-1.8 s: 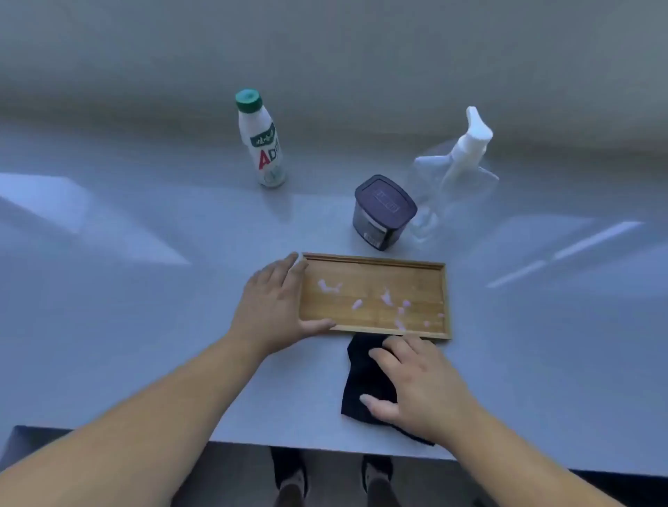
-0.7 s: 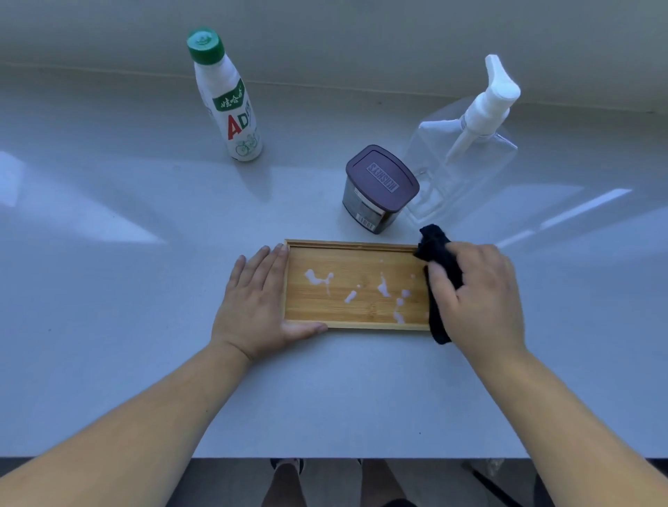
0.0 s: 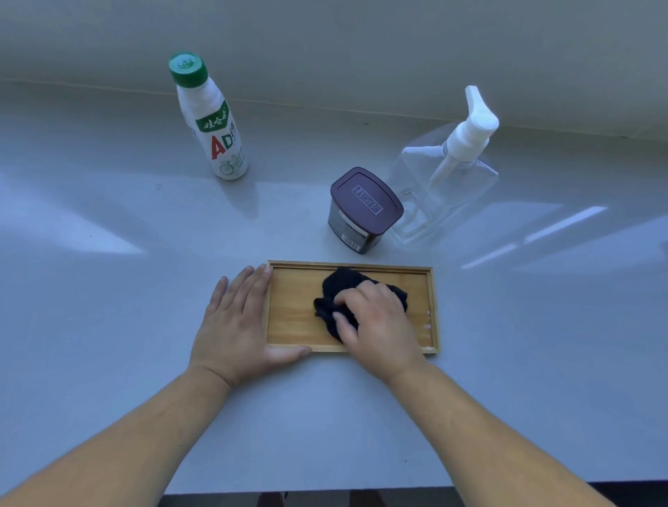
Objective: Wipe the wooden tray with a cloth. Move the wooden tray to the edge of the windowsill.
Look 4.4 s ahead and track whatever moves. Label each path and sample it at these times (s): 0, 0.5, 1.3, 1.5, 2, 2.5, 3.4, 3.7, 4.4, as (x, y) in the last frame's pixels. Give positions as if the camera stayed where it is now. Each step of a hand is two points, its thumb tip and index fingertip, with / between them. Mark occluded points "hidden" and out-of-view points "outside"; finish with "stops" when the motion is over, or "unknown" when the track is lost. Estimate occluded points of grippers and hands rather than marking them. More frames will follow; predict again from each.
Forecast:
dark navy cloth: (355, 298) (407, 313) (385, 311) (375, 289) (316, 316) (306, 282) (335, 335) (333, 406) (351, 394)
left hand: (308, 350)/(265, 270) (308, 346)/(265, 270) (307, 347)/(263, 268) (307, 345)/(265, 267) (306, 344)/(265, 269) (304, 342)/(264, 271) (306, 344)/(263, 268) (308, 343)/(262, 269) (285, 325)/(282, 322)
right hand: (340, 316)/(341, 305) (415, 322)/(416, 314) (389, 324)/(390, 314) (379, 293)/(381, 286) (315, 332)/(313, 322) (302, 296)/(308, 289) (339, 355)/(333, 346) (337, 454)/(330, 444) (447, 312)/(446, 290)

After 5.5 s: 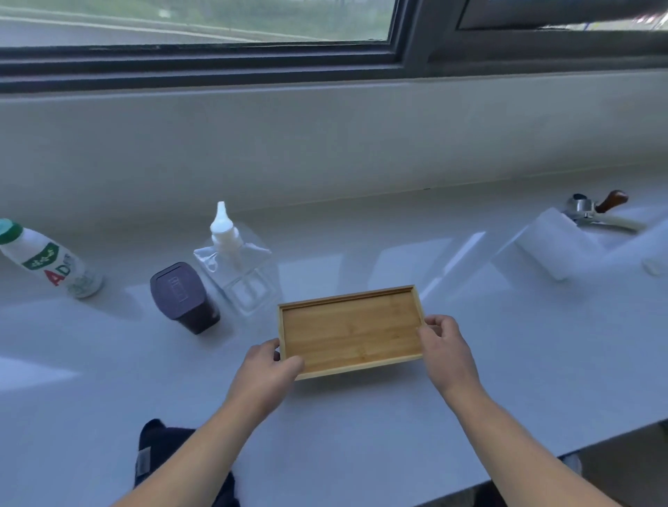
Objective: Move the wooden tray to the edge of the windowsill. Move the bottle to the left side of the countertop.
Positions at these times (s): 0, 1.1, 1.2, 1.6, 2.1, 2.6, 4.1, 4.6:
wooden tray: (353, 332) (354, 225) (354, 222) stops
white bottle with green cap: (50, 261) (50, 261) (50, 261) (50, 261) (50, 261) (50, 261) (53, 265) outside
left hand: (294, 364)/(298, 361) (323, 228)/(320, 237) (323, 224)/(317, 234) (323, 214)/(311, 222) (326, 223)/(302, 218) (295, 311)/(284, 300) (37, 260)/(10, 249) outside
right hand: (422, 326)/(422, 320) (413, 198)/(408, 212) (413, 195)/(408, 211) (408, 186)/(404, 203) (397, 200)/(406, 199) (329, 290)/(337, 275) (59, 270)/(76, 271) outside

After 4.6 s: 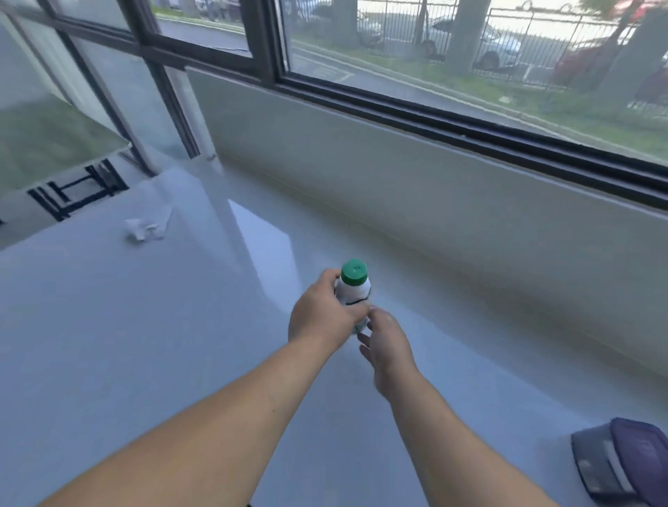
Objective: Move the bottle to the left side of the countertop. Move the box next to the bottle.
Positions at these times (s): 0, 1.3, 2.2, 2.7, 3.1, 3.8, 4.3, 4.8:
white bottle with green cap: (353, 296) outside hidden hidden hidden hidden outside outside
box with purple lid: (624, 463) (624, 463) (624, 463) (657, 472) (611, 439) (136, 325) outside outside
left hand: (368, 301)/(349, 280) outside (403, 401)/(382, 351) outside/(655, 422) (653, 488)/(615, 392) (130, 350)/(91, 308) outside outside
right hand: (367, 312)/(356, 310) outside (454, 435)/(461, 411) outside (637, 499)/(634, 473) (141, 355)/(138, 341) outside outside

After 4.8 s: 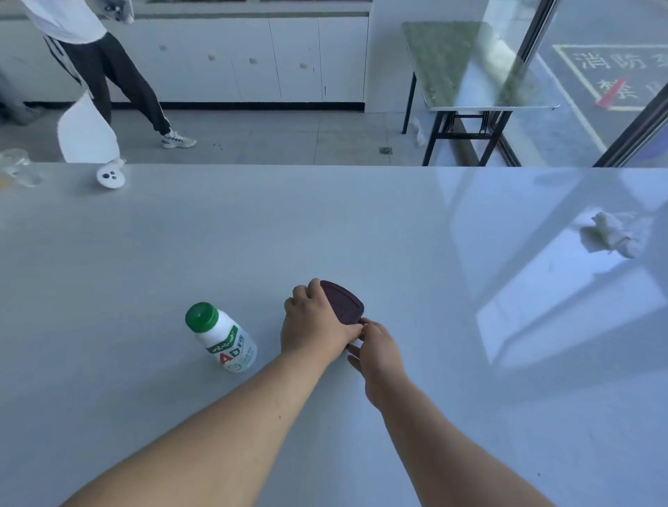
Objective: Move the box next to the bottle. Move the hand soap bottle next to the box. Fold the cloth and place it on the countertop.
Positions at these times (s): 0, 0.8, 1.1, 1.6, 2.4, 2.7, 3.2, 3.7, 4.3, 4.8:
clear pump soap bottle: hidden hidden hidden hidden outside outside (460, 259) (436, 263) (470, 278) hidden
left hand: (361, 324)/(314, 284) outside unknown
right hand: (365, 339)/(353, 324) outside unknown

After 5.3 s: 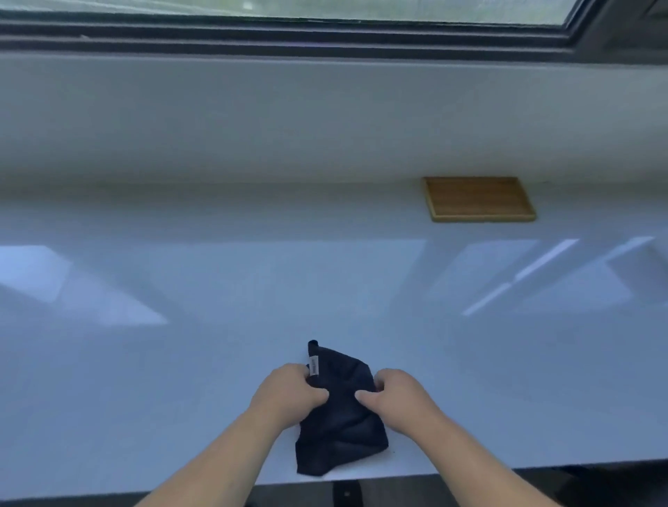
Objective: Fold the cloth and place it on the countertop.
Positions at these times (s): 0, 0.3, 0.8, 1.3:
dark navy cloth: (339, 410) (328, 362) (296, 284) (307, 272)
left hand: (319, 395)/(310, 398) (303, 342)/(301, 334) (253, 278)/(270, 249) (278, 239)/(280, 240)
right hand: (360, 393)/(377, 401) (340, 338)/(347, 342) (319, 285)/(309, 258) (324, 237)/(316, 240)

